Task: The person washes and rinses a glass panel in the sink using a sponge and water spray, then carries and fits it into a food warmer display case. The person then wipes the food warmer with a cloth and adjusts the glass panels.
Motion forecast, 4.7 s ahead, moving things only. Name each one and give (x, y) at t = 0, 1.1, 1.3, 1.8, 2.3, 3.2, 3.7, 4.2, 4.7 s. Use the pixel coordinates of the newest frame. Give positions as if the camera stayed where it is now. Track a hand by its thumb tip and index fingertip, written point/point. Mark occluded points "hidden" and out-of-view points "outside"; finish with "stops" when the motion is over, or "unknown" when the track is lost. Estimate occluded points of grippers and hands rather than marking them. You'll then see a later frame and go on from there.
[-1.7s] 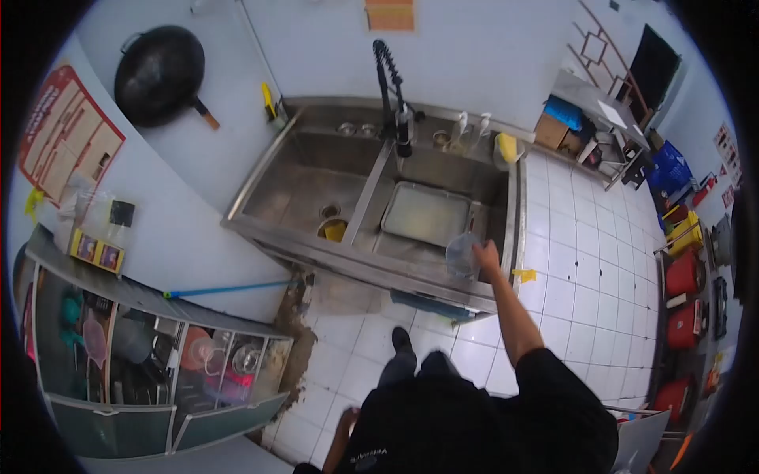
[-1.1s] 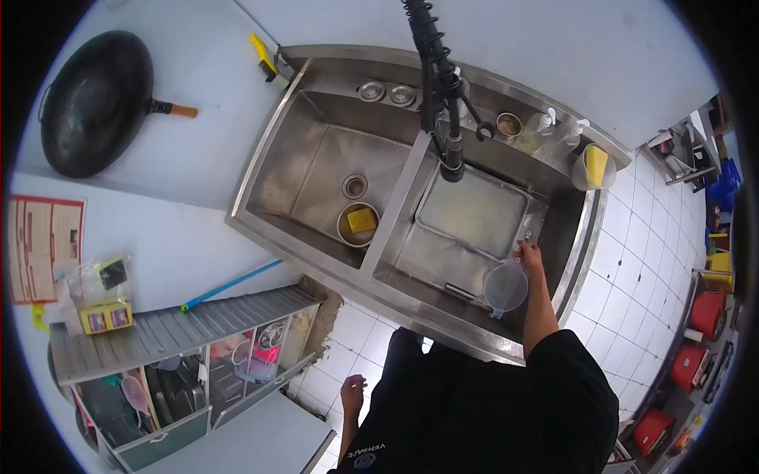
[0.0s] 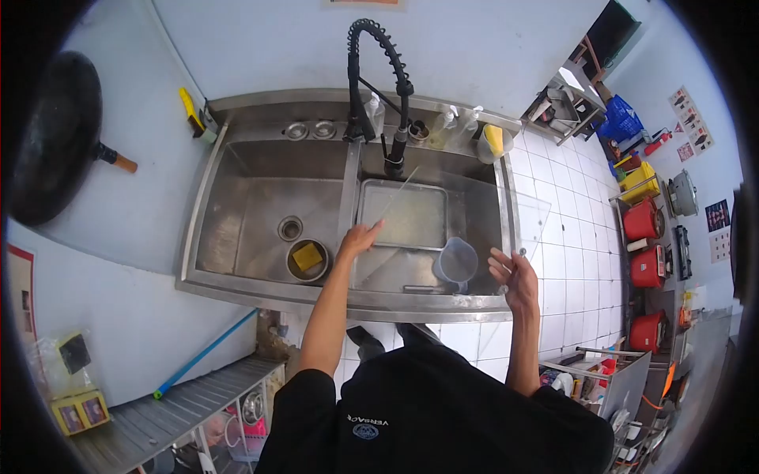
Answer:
glass panel with red handle: (448, 252) (347, 231) (351, 234) (346, 247) (342, 251) (351, 247) (347, 244) (341, 241) (348, 242)
yellow sponge: (493, 140) (493, 140) (493, 140) (493, 140) (488, 147) (418, 197) (330, 204) (288, 190) (299, 233)
left hand: (381, 226)/(367, 236) (292, 224)/(283, 241) (291, 229)/(285, 247) (291, 235)/(285, 251) (291, 234)/(281, 240) (289, 243)/(280, 256) (284, 241)/(280, 258) stops
right hand: (514, 252)/(508, 252) (402, 209)/(403, 221) (401, 214)/(403, 226) (465, 159)/(469, 160) (489, 146)/(491, 147) (429, 191)/(428, 187) (321, 211)/(317, 208) (294, 206)/(291, 189) (312, 242)/(307, 225)

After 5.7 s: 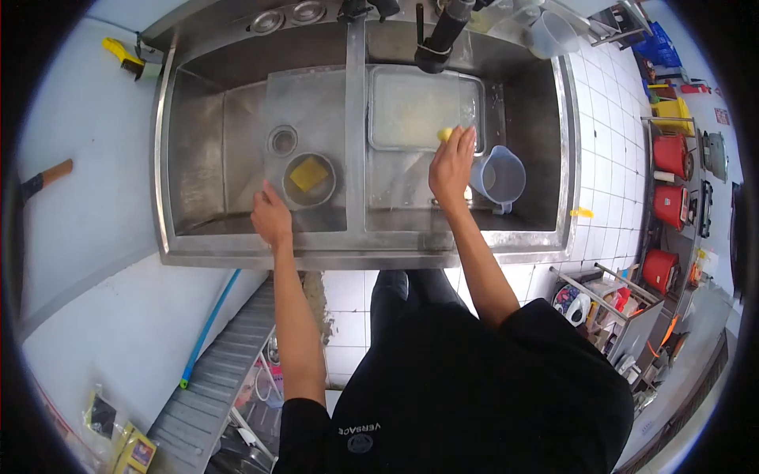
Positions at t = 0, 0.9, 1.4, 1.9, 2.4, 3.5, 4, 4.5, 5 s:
glass panel with red handle: (365, 160) (365, 158) (367, 154) (367, 156) (363, 157) (360, 157) (357, 159) (385, 136) (528, 120)
yellow sponge: (449, 137) (460, 166) (447, 154) (446, 185) hidden (400, 175) (555, 28) (556, 34) (556, 34)
left hand: (267, 182)/(271, 197) (270, 180)/(271, 197) (272, 178)/(272, 197) (271, 179)/(274, 198) (271, 180)/(272, 196) (265, 193)/(268, 201) (268, 190)/(267, 196) (285, 156)/(288, 171) (433, 130)/(423, 140)
right hand: (438, 148)/(452, 127) (466, 150)/(454, 148) (449, 136)/(449, 154) (446, 149)/(445, 160) (335, 109)/(340, 113) (407, 179)/(393, 157) (557, 17)/(564, 21) (472, 118)/(477, 127) (625, 111)/(631, 117)

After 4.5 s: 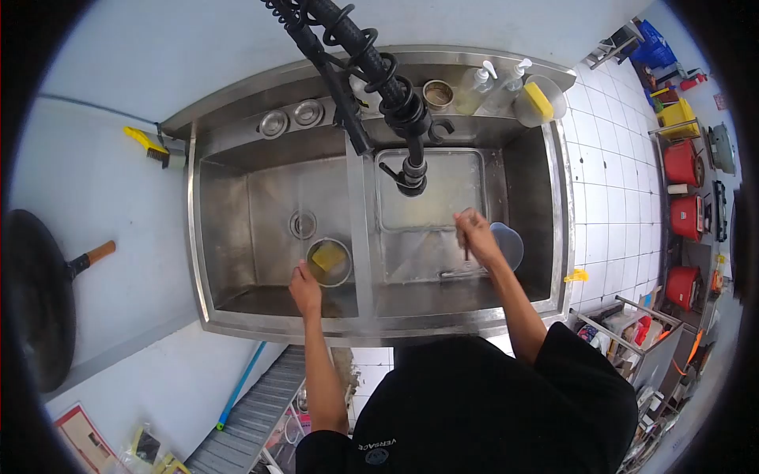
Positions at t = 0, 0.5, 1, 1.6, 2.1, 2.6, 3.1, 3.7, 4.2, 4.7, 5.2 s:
glass panel with red handle: (382, 242) (501, 223) (496, 230) (489, 228) (470, 228) (463, 227) (456, 225) (438, 242) (434, 247) (429, 250) (427, 242)
black spring faucet sprayer: (413, 174) (413, 174) (413, 174) (413, 174) (418, 178) (391, 179) (391, 179) (442, 166) (430, 173) (426, 184) (419, 177)
left hand: (302, 260)/(306, 269) (424, 232)/(418, 236) (467, 225)/(458, 209) (487, 238)/(478, 221) (468, 245)/(458, 227) (462, 252)/(456, 232) (454, 248)/(444, 228) (430, 243)/(418, 227) (407, 239)/(391, 228) (400, 238)/(385, 221) (405, 241)/(387, 220)
right hand: (457, 218)/(463, 224) (590, 210)/(598, 214) (538, 197)/(548, 189) (486, 205)/(501, 202) (443, 171)/(445, 139) (381, 148)/(379, 140) (369, 153)/(358, 151) (419, 194)/(419, 178) (401, 167)/(409, 171) (401, 181)/(408, 178) (391, 168)/(398, 164)

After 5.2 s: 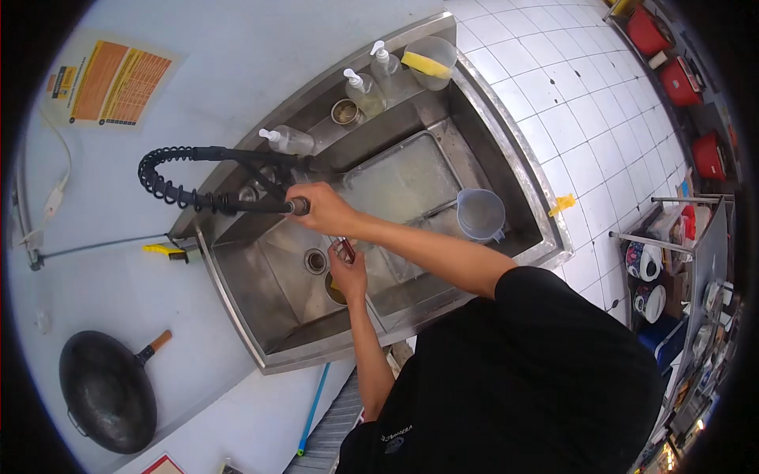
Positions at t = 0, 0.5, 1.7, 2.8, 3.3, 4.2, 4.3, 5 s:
glass panel with red handle: (379, 243) (381, 236) (394, 234) (402, 250) (394, 246) (398, 250) (389, 255) (366, 248)
black spring faucet sprayer: (315, 207) (334, 231) (319, 217) (332, 241) (319, 212) (324, 274) (321, 252) (303, 232)
left hand: (358, 250)/(339, 240) (348, 231)/(327, 224) (399, 230)/(385, 221) (425, 230)/(415, 222) (415, 232)/(405, 225) (412, 232)/(407, 226) (398, 233)/(390, 226) (357, 236)/(345, 231)
right hand: (281, 216)/(292, 208) (303, 231)/(311, 223) (283, 237)/(298, 224) (310, 258)/(323, 251) (303, 229)/(315, 221) (301, 285)/(315, 278) (300, 266)/(313, 258) (273, 249)/(289, 240)

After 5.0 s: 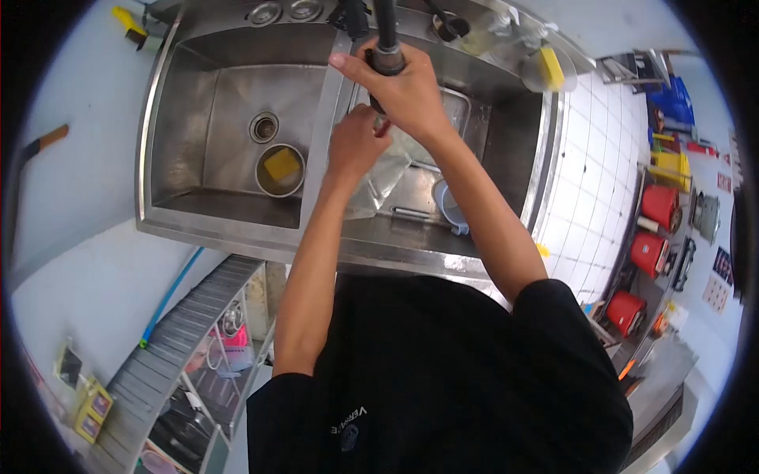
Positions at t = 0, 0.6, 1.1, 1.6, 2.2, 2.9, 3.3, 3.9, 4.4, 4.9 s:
glass panel with red handle: (385, 154) (382, 143) (390, 148) (417, 168) (444, 173) (439, 167) (440, 174) (432, 183) (413, 185) (429, 204)
black spring faucet sprayer: (385, 83) (354, 124) (396, 68) (414, 76) (376, 119) (384, 102) (422, 92) (378, 81) stops
left hand: (387, 135)/(376, 120) (358, 107)/(352, 85) (365, 128)/(364, 108) (407, 166)/(402, 144) (428, 184)/(425, 164) (433, 180)/(430, 162) (423, 183)/(419, 174) (427, 206)/(438, 186) (417, 218)/(429, 193) (419, 224)/(432, 199)
right hand: (336, 67)/(359, 76) (318, 100)/(331, 114) (364, 46)/(376, 41) (379, 60)/(385, 51) (346, 102)/(347, 96) (347, 96)/(348, 81) (387, 86)/(385, 76) (396, 111)/(395, 82) (338, 34)/(336, 30) (488, 99)/(483, 83)

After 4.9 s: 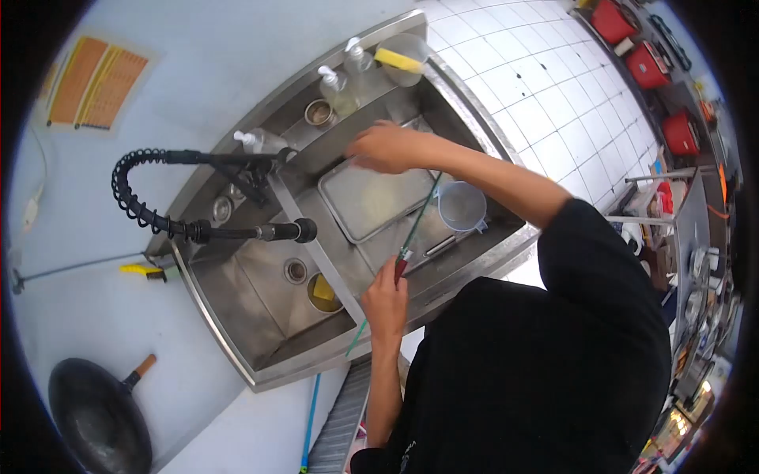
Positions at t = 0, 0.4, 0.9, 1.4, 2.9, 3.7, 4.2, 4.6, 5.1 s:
glass panel with red handle: (394, 261) (430, 288) (612, 374) (684, 380) hidden hidden hidden hidden hidden
left hand: (399, 278)/(392, 256) (409, 321)/(400, 289) unknown
right hand: (360, 161)/(351, 151) (442, 246)/(437, 244) (630, 287)/(600, 284) unknown

